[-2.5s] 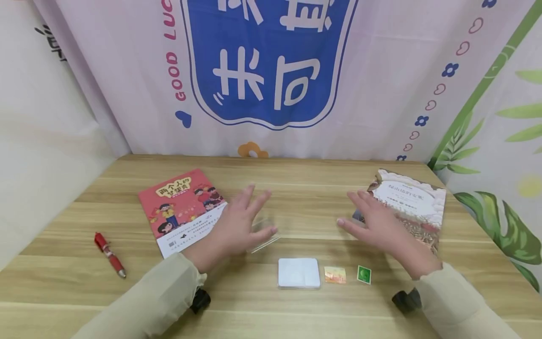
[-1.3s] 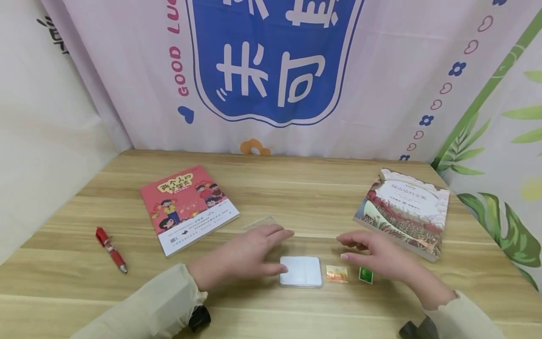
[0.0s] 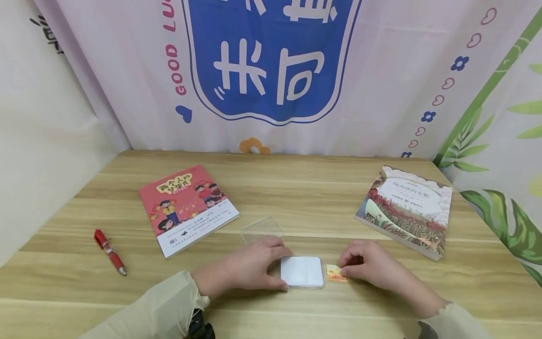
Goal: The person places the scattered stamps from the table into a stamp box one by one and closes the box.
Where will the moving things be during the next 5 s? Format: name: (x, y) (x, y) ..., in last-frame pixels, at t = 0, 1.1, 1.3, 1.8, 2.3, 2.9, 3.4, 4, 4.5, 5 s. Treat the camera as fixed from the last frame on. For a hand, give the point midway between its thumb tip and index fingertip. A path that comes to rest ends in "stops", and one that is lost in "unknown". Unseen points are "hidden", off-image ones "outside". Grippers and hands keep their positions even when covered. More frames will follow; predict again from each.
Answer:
orange and yellow stamp: (336, 273) (336, 272) (337, 273) (339, 265) (337, 260) (331, 255) (324, 256) (314, 260) (311, 262) (306, 266)
right hand: (331, 269) (331, 268) (332, 268) (336, 261) (336, 256) (328, 252) (321, 252) (309, 253) (306, 256) (301, 259)

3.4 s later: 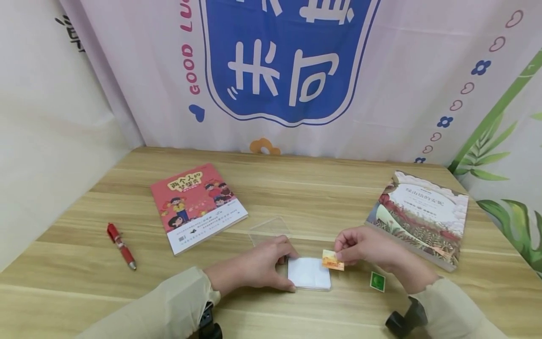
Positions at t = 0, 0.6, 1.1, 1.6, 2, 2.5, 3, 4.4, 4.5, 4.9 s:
orange and yellow stamp: (333, 260) (322, 263) (319, 266) (314, 269) (309, 271) (306, 272) (303, 273) stops
right hand: (330, 256) (317, 257) (314, 260) (309, 262) (305, 265) (301, 265) (299, 265) (332, 259) (334, 260) (346, 260)

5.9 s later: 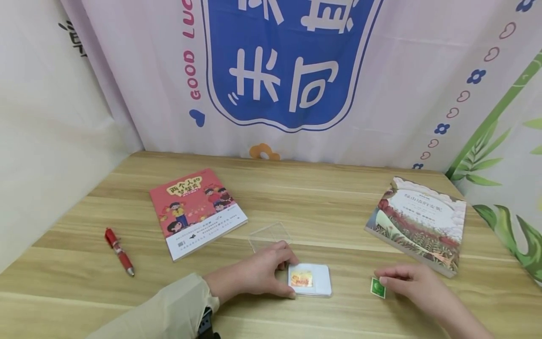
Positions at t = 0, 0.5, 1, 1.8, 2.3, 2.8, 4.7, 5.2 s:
green stamp: (378, 287) (378, 287) (379, 291) (379, 291) (381, 291) (386, 286) (347, 270) (332, 274)
right hand: (370, 276) (370, 279) (369, 284) (370, 285) (373, 284) (377, 280) (336, 265) (322, 269)

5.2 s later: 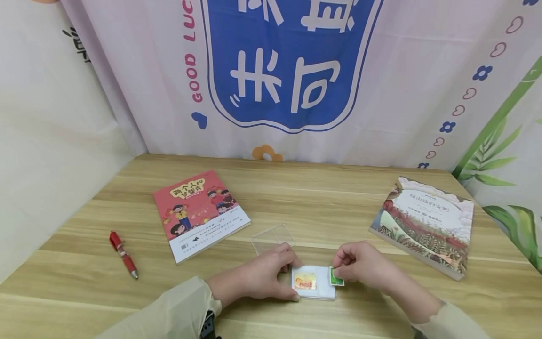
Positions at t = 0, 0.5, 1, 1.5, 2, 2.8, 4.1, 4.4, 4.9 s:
green stamp: (336, 277) (330, 279) (327, 281) stops
clear plastic box lid: (273, 239) (273, 239) (273, 239) (273, 239) (273, 239) (273, 239) (275, 239) (276, 237) (284, 236)
right hand: (326, 271) (317, 274) (315, 275) (313, 275) (314, 270) (279, 219) (275, 237) (277, 236) (286, 234)

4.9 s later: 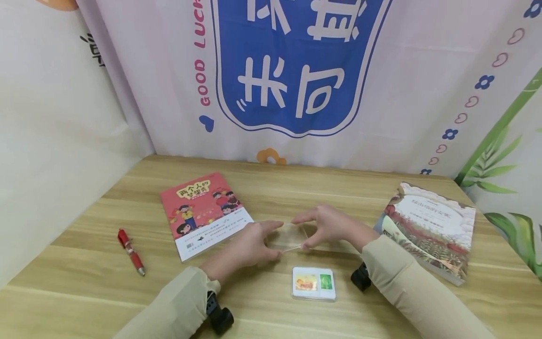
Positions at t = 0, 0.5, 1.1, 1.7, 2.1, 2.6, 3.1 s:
clear plastic box lid: (287, 237) (295, 241) (308, 253) (312, 267) (313, 274) (314, 281) (315, 283)
left hand: (276, 238) (284, 240) (294, 250) (298, 263) (300, 270) (302, 280) (301, 281)
right hand: (289, 235) (299, 238) (311, 251) (317, 265) (317, 272) (317, 283) (317, 285)

